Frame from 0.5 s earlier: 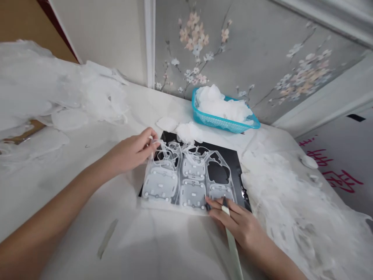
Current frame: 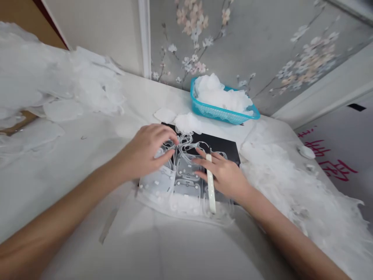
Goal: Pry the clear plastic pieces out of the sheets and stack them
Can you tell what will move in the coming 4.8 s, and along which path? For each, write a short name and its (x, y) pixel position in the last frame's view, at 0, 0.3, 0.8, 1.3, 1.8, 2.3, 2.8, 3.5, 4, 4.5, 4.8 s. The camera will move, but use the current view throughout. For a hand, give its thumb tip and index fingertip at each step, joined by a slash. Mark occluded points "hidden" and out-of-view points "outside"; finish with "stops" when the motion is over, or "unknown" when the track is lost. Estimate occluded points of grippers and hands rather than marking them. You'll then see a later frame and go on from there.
pale green craft knife: (210, 181) (210, 158) (260, 167) (229, 179) (231, 198) (239, 193) (239, 182) (230, 197) (234, 211) (233, 170) (206, 187)
clear plastic piece: (218, 202) (215, 201) (215, 193) (213, 196) stops
left hand: (174, 154)/(174, 148) (184, 177)/(186, 172) (189, 189)/(185, 150) (188, 190)/(184, 149) (188, 190)/(184, 151) (188, 191)/(183, 150) (188, 190)/(183, 150) (186, 191)/(182, 151) (188, 190)/(182, 151) stops
right hand: (200, 173)/(197, 166) (201, 144)/(199, 146) (213, 156)/(218, 153) (192, 180)/(197, 181) (194, 183)/(196, 189) (203, 184)/(209, 191) (203, 180)/(210, 188) (192, 183)/(199, 190) (195, 183)/(193, 187) (199, 171)/(198, 172) (190, 175)/(186, 165)

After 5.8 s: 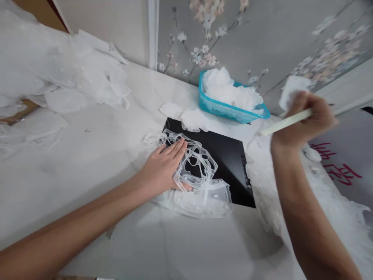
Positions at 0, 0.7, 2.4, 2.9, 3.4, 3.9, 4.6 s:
pale green craft knife: (287, 122) (232, 204) (273, 209) (301, 183) (293, 183) (221, 187) (218, 205)
clear die-cut plastic sheet: (192, 175) (189, 177) (199, 176) (203, 167) (203, 166) (199, 163) (199, 163)
clear plastic piece: (293, 92) (193, 120) stops
clear plastic piece: hidden hidden (167, 177) (171, 168) (174, 168) (171, 170) (171, 170)
clear plastic piece: (191, 198) (189, 194) (196, 189) (201, 173) (200, 173) (196, 167) (196, 167)
clear plastic piece: (217, 198) (216, 203) (228, 198) (232, 177) (229, 177) (225, 175) (225, 175)
left hand: (191, 187)/(186, 145) (192, 183)/(187, 141) (185, 141)/(192, 166) (176, 164)/(173, 152) (174, 179)/(181, 148) (170, 192)/(180, 147) (171, 193)/(181, 147)
right hand: (299, 96)/(286, 98) (214, 183)/(209, 182) (243, 186)/(260, 188) (273, 170)/(299, 174) (257, 162)/(251, 150) (180, 184)/(180, 187) (181, 195)/(172, 198)

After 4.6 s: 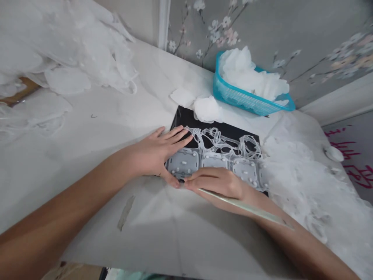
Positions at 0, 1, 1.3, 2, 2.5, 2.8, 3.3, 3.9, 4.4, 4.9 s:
pale green craft knife: (239, 205) (239, 197) (229, 211) (288, 193) (236, 162) (234, 166) (237, 152) (244, 164) (263, 134) (264, 148)
clear die-cut plastic sheet: (214, 156) (214, 156) (214, 156) (214, 160) (212, 163) (214, 164) (214, 163) (214, 165) (220, 159) (216, 162)
clear plastic piece: (184, 163) (184, 163) (184, 163) (190, 156) (210, 139) (212, 138) (222, 135) (206, 143) (236, 126) (223, 118)
clear plastic piece: (214, 163) (214, 163) (214, 163) (210, 168) (213, 168) (212, 171) (219, 171) (196, 165) (201, 159) (206, 160)
clear plastic piece: (245, 171) (245, 171) (245, 171) (237, 183) (239, 183) (241, 183) (244, 182) (231, 177) (235, 175) (238, 173)
right hand: (196, 191)/(186, 193) (197, 189)/(191, 189) (190, 181)/(182, 172) (218, 162)/(198, 153) (216, 133)/(210, 135) (216, 132)/(215, 142) (226, 127)/(228, 134) (209, 141)/(214, 149) (250, 117)/(247, 131) unknown

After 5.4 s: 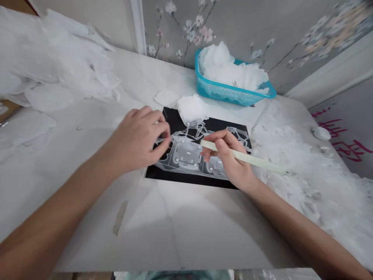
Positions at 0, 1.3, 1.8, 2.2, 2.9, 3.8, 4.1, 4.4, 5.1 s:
pale green craft knife: (242, 157) (250, 182) (251, 176) (252, 175) (198, 188) (326, 86) (210, 138) (290, 150) (261, 183)
clear die-cut plastic sheet: (201, 156) (205, 151) (205, 151) (205, 151) (205, 151) (207, 157) (206, 159) (207, 158) (207, 150)
clear plastic piece: (187, 154) (188, 157) (188, 157) (188, 157) (182, 158) (311, 58) (191, 108) stops
clear plastic piece: (216, 164) (215, 152) hidden hidden hidden (208, 164) (206, 165) (207, 165) (209, 162)
right hand: (221, 139)/(209, 141) (204, 174)/(203, 183) (204, 175)/(205, 181) (204, 175)/(205, 182) (186, 168)/(182, 163) (240, 98)/(237, 95) (196, 126)/(194, 120) (257, 120)/(248, 122) (224, 181)/(220, 181)

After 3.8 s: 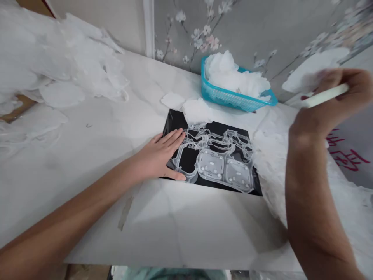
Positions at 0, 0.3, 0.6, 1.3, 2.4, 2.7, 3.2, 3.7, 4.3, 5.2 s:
pale green craft knife: (325, 96) (214, 140) (290, 153) (263, 185) (287, 193) (315, 182) (233, 186) (227, 186) (222, 179) (272, 164)
clear die-cut plastic sheet: (211, 158) (210, 160) (211, 159) (211, 151) (216, 151) (216, 151) (216, 151) (216, 151) (214, 150) (220, 154)
clear plastic piece: (312, 70) (196, 111) stops
clear plastic piece: (211, 165) (209, 166) (210, 165) (212, 163) (214, 165) (214, 165) (209, 163) (206, 162) (204, 162) (244, 148)
left hand: (186, 177)/(185, 134) (179, 177)/(185, 133) (180, 171)/(194, 143) (205, 175)/(203, 150) (202, 176)/(201, 152) (201, 175)/(201, 154) (205, 177)/(201, 152) (205, 178)/(201, 154) (205, 177)/(201, 154) (201, 167)/(188, 169)
right hand: (244, 103)/(241, 100) (201, 128)/(199, 122) (260, 124)/(251, 126) (226, 182)/(222, 181) (245, 190)/(234, 191) (259, 177)/(254, 174) (216, 178)/(213, 174) (215, 171)/(215, 173) (215, 167)/(213, 169) (249, 139)/(255, 154)

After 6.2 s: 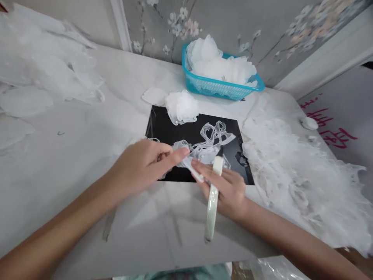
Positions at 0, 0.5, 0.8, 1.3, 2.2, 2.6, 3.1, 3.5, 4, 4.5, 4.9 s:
pale green craft knife: (214, 196) (216, 181) (233, 166) (242, 162) (256, 155) (255, 156) (257, 158) (259, 153) (280, 137) (291, 135) (241, 141)
clear die-cut plastic sheet: (201, 149) (192, 152) (187, 150) (205, 145) (227, 139) (226, 139) (229, 141) (239, 138) (252, 133) (238, 116) (238, 149)
clear plastic piece: (195, 167) (188, 187) (203, 173) (170, 158) (198, 178) (198, 177) (199, 180) (193, 132) (216, 94) (211, 91) (211, 91)
right hand: (200, 178)/(191, 164) (195, 172)/(190, 162) (218, 142)/(214, 147) unknown

